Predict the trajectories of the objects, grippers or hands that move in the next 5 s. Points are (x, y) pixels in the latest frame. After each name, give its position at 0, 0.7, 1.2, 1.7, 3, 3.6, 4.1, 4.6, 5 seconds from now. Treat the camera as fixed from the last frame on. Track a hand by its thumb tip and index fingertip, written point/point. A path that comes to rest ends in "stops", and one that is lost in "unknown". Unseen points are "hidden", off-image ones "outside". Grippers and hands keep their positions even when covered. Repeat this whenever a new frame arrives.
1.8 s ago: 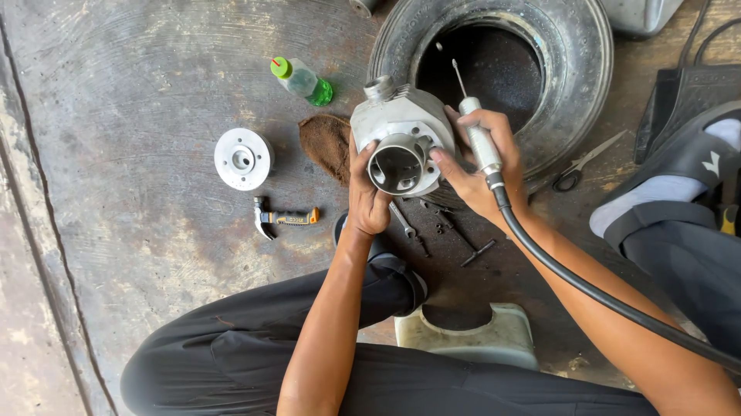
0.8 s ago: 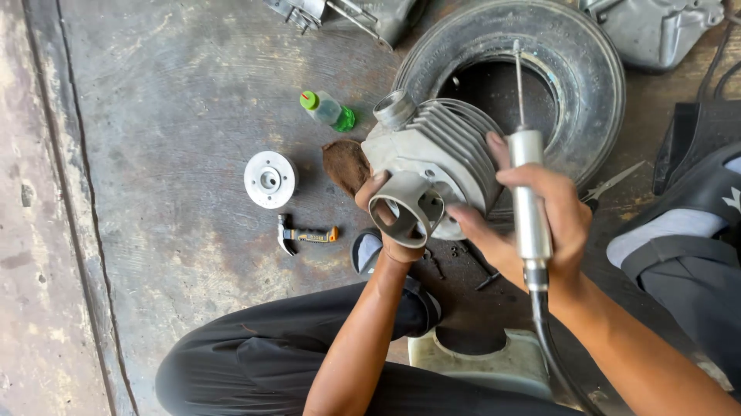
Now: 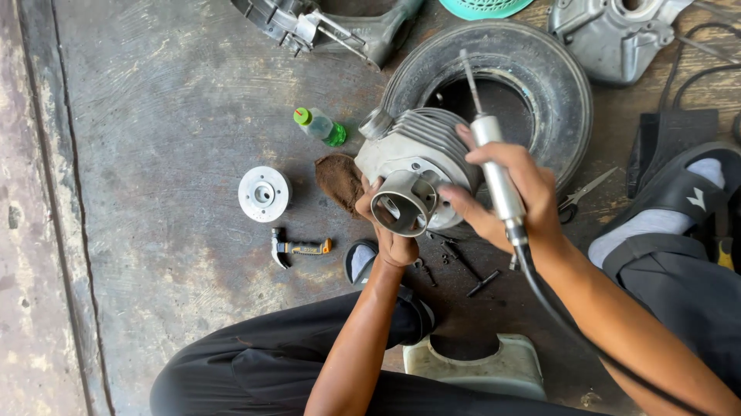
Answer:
finned metal engine cylinder: (417, 169) (426, 170) (416, 174) (428, 170) (423, 159) stops
silver flex-shaft rotary grinder: (499, 173) (492, 152) (473, 147) (482, 141) (528, 262) (542, 266) (543, 263) (544, 263) (531, 272)
left hand: (407, 214)/(387, 189) (433, 212)/(407, 173) (438, 218)/(394, 167) (422, 205)/(440, 148) (442, 195)/(420, 127) (445, 200)/(426, 134) (449, 197)/(425, 134) (450, 200)/(431, 138) (450, 209)/(424, 144)
right hand: (442, 194)/(472, 156) (465, 163)/(472, 141) (444, 162)/(450, 138) (452, 157)/(456, 132) (506, 252)/(499, 223) (515, 257)/(511, 226) (516, 255)/(514, 225) (518, 253)/(514, 223) (513, 266)/(503, 235)

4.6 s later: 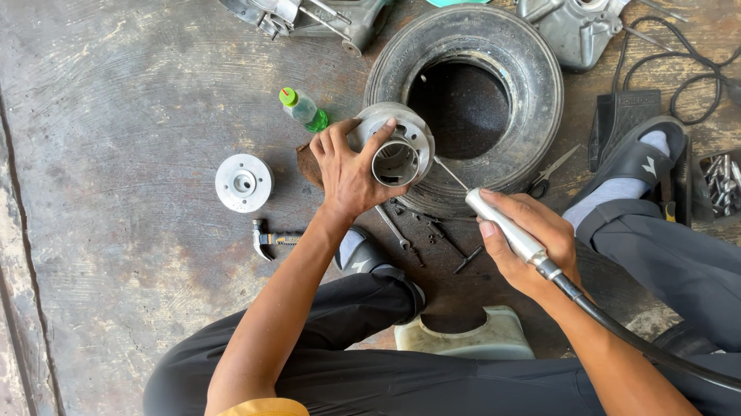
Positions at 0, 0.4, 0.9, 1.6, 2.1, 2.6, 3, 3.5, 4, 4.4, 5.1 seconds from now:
silver flex-shaft rotary grinder: (507, 226) (495, 238) (473, 252) (461, 251) (459, 250) (458, 249) (458, 248) (469, 249) (467, 247) (471, 260) (465, 258)
left hand: (412, 182)/(392, 119) (412, 190)/(386, 126) (406, 198)/(389, 139) (408, 200)/(387, 137) (407, 202)/(385, 137) (407, 199)/(384, 136) (408, 200)/(384, 138) (408, 200)/(384, 137) (407, 197)/(384, 138) (403, 205)/(392, 154) (400, 200)/(395, 152)
right hand: (483, 220)/(478, 192) (478, 234)/(468, 206) (458, 253)/(449, 225) (446, 252)/(434, 220) (444, 250)/(432, 220) (444, 250)/(434, 221) (444, 249)/(433, 217) (449, 252)/(443, 220) (451, 248)/(442, 216) (454, 262)/(445, 231) (448, 260)/(442, 229)

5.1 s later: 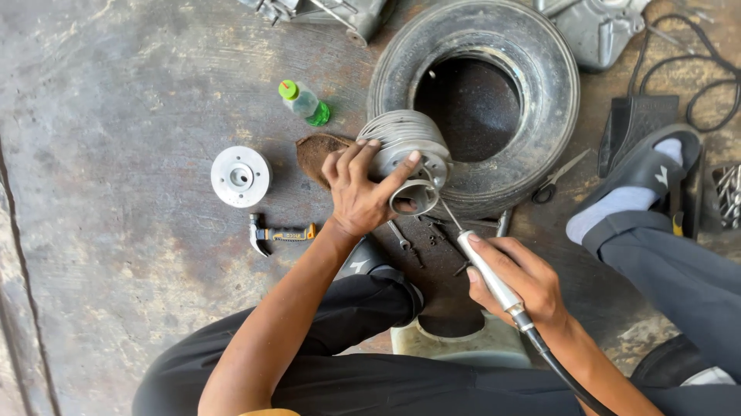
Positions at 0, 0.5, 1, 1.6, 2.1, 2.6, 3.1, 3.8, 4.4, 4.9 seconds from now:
finned metal engine cylinder: (405, 157) (402, 159) (409, 151) (419, 108) (421, 109) (412, 105) (410, 107) (415, 107) (408, 105) (408, 104)
silver flex-shaft rotary grinder: (491, 273) (479, 270) (544, 257) (602, 173) (570, 210) (530, 219) (517, 212) (530, 212) (513, 216) (505, 211)
left hand: (422, 207)/(419, 157) (423, 204)/(419, 152) (431, 200)/(414, 133) (440, 162)/(432, 92) (439, 167)/(436, 104) (435, 158)/(431, 99) (437, 153)/(428, 96) (444, 157)/(421, 90) (430, 155)/(406, 92) (430, 155)/(405, 92)
right hand: (473, 273)/(468, 241) (460, 266)/(458, 235) (524, 247)/(522, 214) (580, 159)/(580, 124) (539, 202)/(537, 168) (506, 215)/(501, 180) (495, 209)/(490, 174) (511, 209)/(504, 177) (495, 213)/(488, 182) (487, 211)/(480, 180)

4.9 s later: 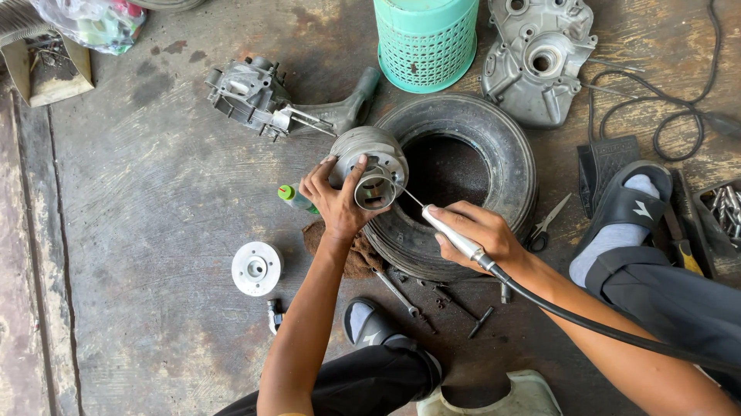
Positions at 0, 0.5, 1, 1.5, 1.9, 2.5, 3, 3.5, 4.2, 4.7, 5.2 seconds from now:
silver flex-shaft rotary grinder: (454, 233) (450, 232) (449, 231) (449, 232) (449, 232) (446, 230) (463, 229) (463, 227) (466, 224) (471, 221) (473, 219)
left hand: (398, 203)/(365, 158) (397, 202)/(363, 158) (396, 201)/(361, 157) (395, 202)/(361, 157) (395, 202)/(361, 156) (396, 200)/(360, 155) (395, 194)/(347, 147) stops
right hand: (440, 236)/(427, 211) (437, 235)/(424, 210) (437, 235)/(423, 208) (436, 235)/(422, 209) (436, 234)/(423, 209) (434, 234)/(422, 208) (448, 231)/(439, 204) (447, 227)/(439, 202) (450, 224)/(441, 199) (457, 220)/(448, 197) (458, 219)/(449, 195)

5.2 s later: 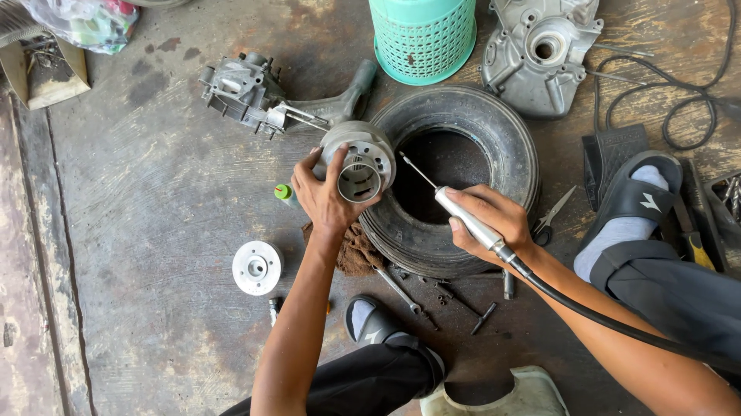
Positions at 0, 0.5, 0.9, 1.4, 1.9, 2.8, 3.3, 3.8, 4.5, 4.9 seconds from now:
silver flex-shaft rotary grinder: (470, 218) (465, 226) (465, 241) (456, 239) (456, 236) (451, 232) stops
left hand: (389, 192)/(344, 146) (392, 194)/(352, 151) (391, 204)/(363, 160) (390, 200)/(362, 158) (392, 199)/(360, 158) (391, 196)/(359, 159) (391, 196)/(357, 158) (389, 195)/(344, 155) (384, 195)/(342, 165) (386, 195)/(344, 165)
right hand: (454, 218)/(445, 193) (452, 228)/(438, 201) (453, 244)/(442, 220) (444, 242)/(432, 217) (442, 240)/(430, 215) (437, 238)/(426, 211) (435, 235)/(424, 208) stops

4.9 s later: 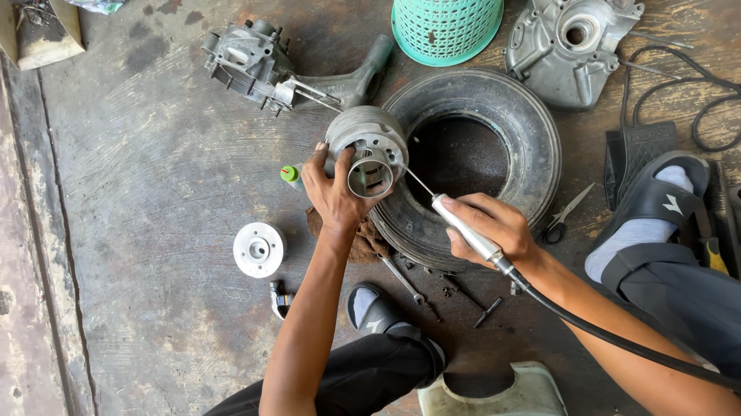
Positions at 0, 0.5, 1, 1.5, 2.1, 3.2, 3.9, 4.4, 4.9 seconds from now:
left hand: (396, 184)/(352, 150) (400, 187)/(363, 155) (399, 188)/(361, 154) (399, 189)/(361, 154) (399, 188)/(360, 155) (399, 186)/(363, 157) stops

